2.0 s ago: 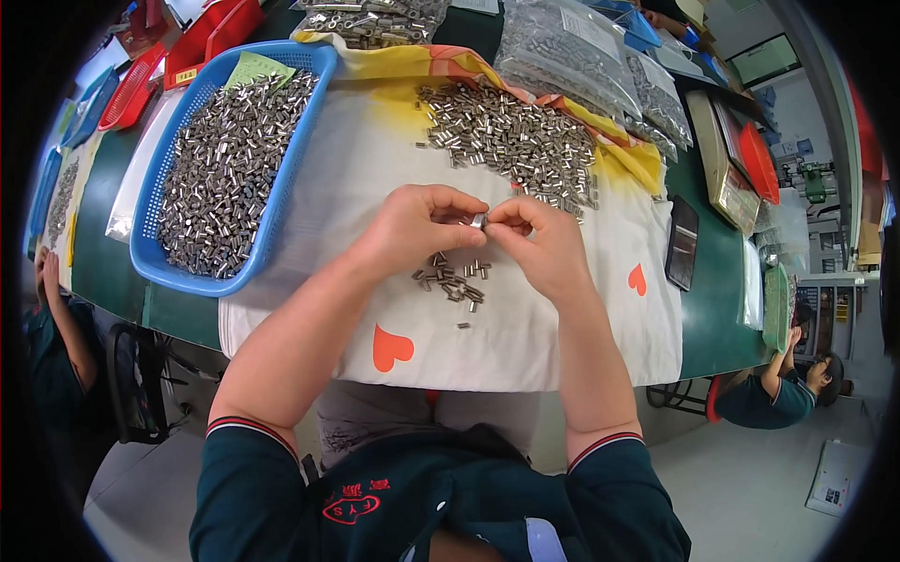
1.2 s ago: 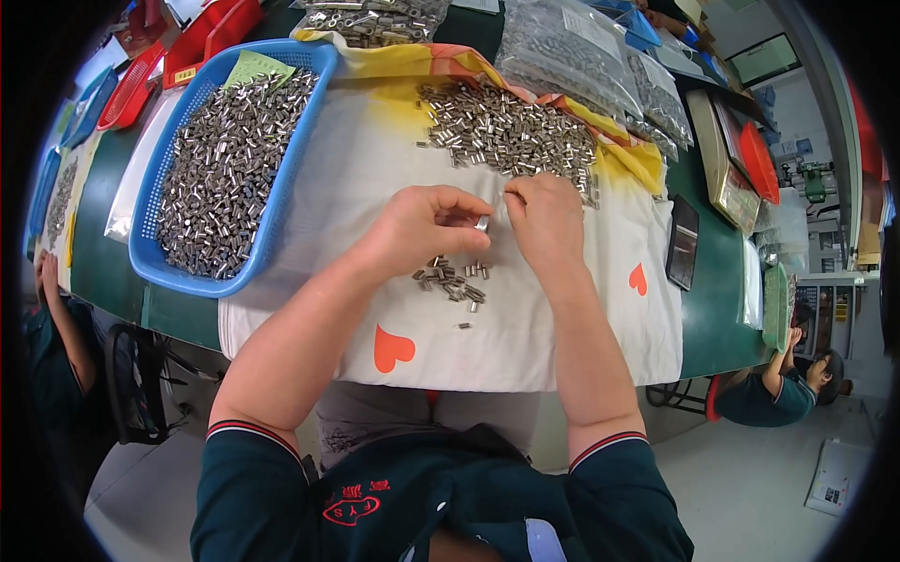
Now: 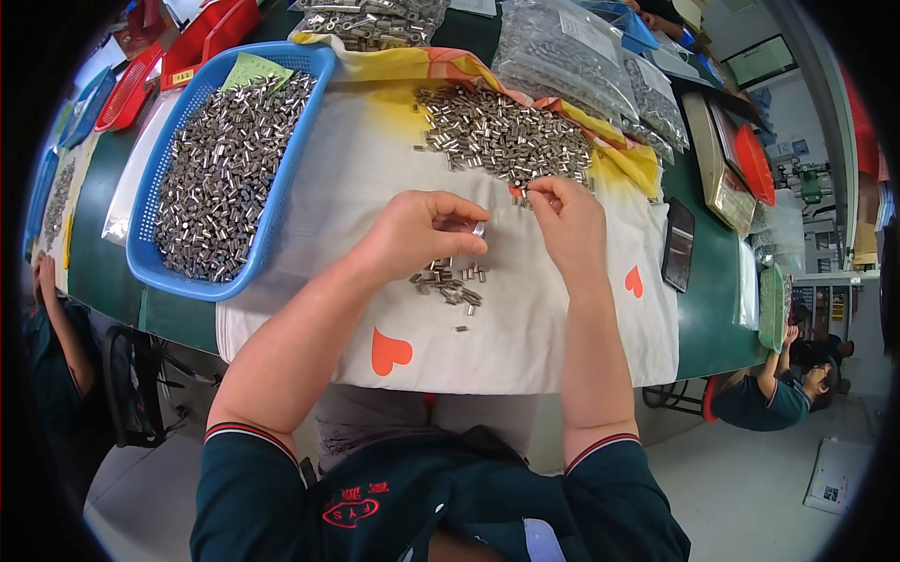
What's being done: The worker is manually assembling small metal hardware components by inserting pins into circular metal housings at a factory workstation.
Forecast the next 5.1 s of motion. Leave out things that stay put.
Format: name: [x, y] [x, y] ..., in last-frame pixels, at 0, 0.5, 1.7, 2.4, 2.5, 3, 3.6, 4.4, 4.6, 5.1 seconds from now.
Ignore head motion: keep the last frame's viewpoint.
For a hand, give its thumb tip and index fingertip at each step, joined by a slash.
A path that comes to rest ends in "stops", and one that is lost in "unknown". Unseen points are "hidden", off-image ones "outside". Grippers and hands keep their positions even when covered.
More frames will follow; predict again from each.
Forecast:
right hand: [529, 199]/[530, 192] [512, 211]/[513, 206] [536, 192]/[535, 188] [511, 195]/[511, 190] [514, 195]/[514, 190] [490, 230]/[490, 223] [522, 205]/[524, 204] [488, 237]/[491, 228] [485, 241]/[492, 233] [501, 188]/[503, 190]

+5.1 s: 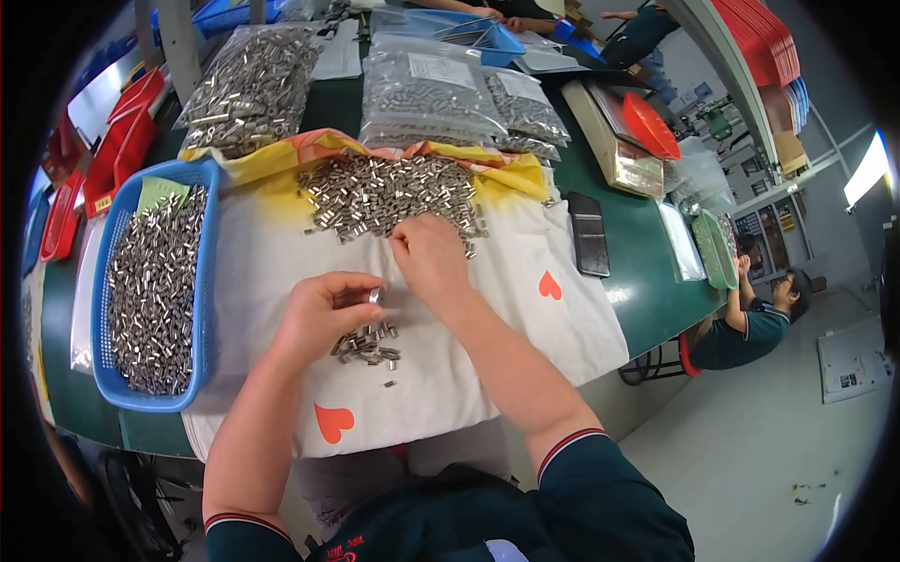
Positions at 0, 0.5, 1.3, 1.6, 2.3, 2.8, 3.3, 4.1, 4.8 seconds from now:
round silver metal ring: [377, 296] [383, 273] [386, 289] [383, 286] [377, 272] [386, 291] [385, 289] [375, 274] [381, 277]
small metal pin: hidden hidden hidden [407, 233] [382, 277] hidden hidden hidden hidden
left hand: [384, 313]/[384, 289] [380, 284]/[380, 260] [385, 304]/[385, 277] [382, 302]/[385, 276] [377, 288]/[377, 264] [388, 307]/[390, 284] [387, 303]/[386, 281] [378, 289]/[376, 266] [380, 294]/[380, 269]
right hand: [401, 239]/[404, 239] [402, 281]/[399, 275] [421, 252]/[423, 246] [412, 235]/[414, 231] [394, 280]/[390, 275] [416, 243]/[419, 235] [416, 246]/[416, 245] [392, 281]/[391, 275] [415, 246]/[419, 242]

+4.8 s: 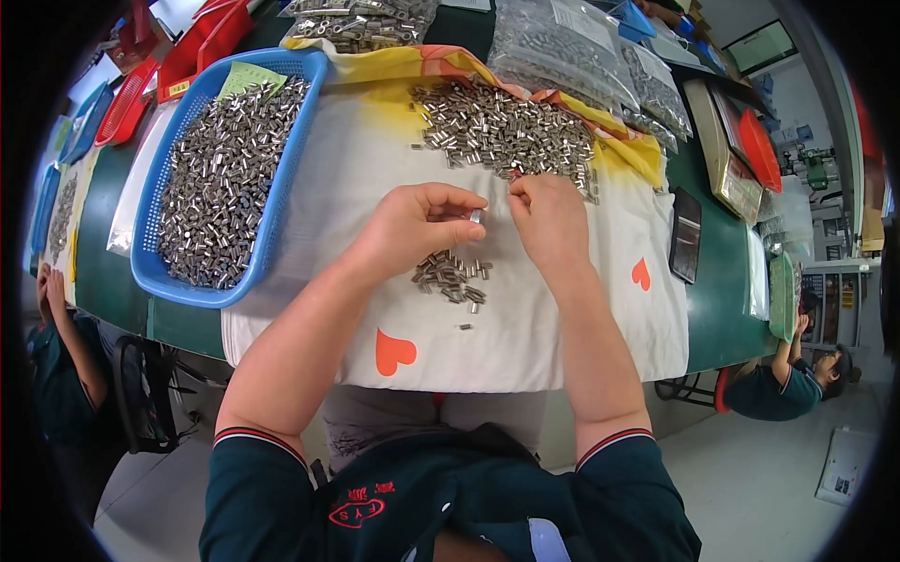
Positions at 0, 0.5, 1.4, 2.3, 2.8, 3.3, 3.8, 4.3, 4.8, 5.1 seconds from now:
left hand: [472, 234]/[477, 208] [475, 229]/[478, 204] [479, 229]/[485, 205] [476, 231]/[480, 208] [479, 233]/[482, 213] [474, 229]/[475, 202] [474, 235]/[475, 212] [475, 241]/[476, 214] [470, 243]/[474, 221] [465, 213]/[472, 195]
right hand: [515, 194]/[521, 192] [493, 229]/[491, 220] [512, 190]/[511, 184] [492, 231]/[496, 224] [505, 172]/[502, 166] [497, 226]/[493, 218] [493, 232]/[495, 226] [490, 234]/[495, 228] [521, 214]/[523, 208] [521, 187]/[516, 181]

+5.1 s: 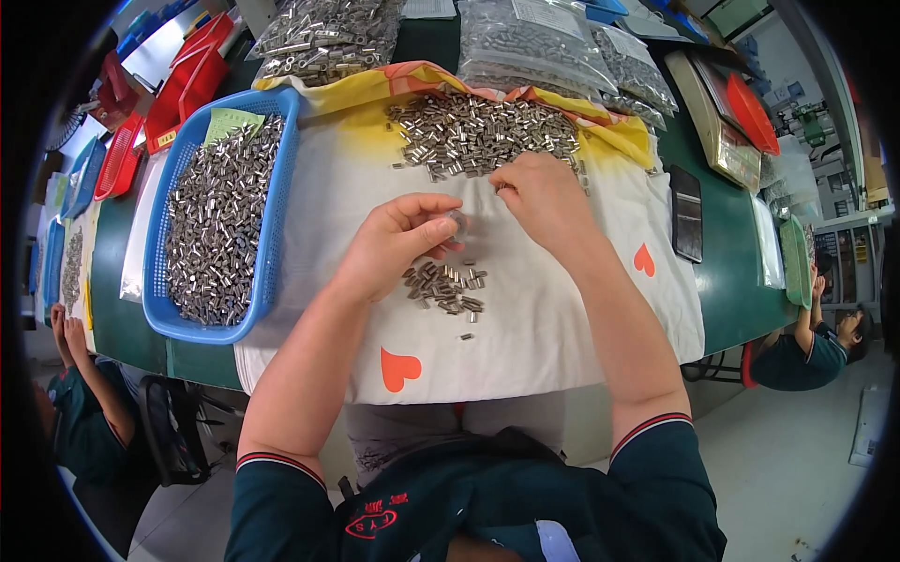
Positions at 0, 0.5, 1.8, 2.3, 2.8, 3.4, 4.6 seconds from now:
round silver metal ring: [456, 222] [458, 219] [464, 237] [463, 225] [467, 234] [463, 232] [467, 240]
left hand: [451, 225]/[457, 205] [456, 231]/[457, 202] [467, 254]/[470, 227] [462, 241]/[464, 215] [470, 250]/[472, 226] [467, 249]/[468, 223] [468, 257]/[468, 230]
right hand: [506, 189]/[502, 183] [484, 227]/[483, 221] [524, 196]/[520, 192] [484, 232]/[479, 227] [484, 240]/[486, 233] [513, 199]/[513, 195] [487, 237]/[484, 225]

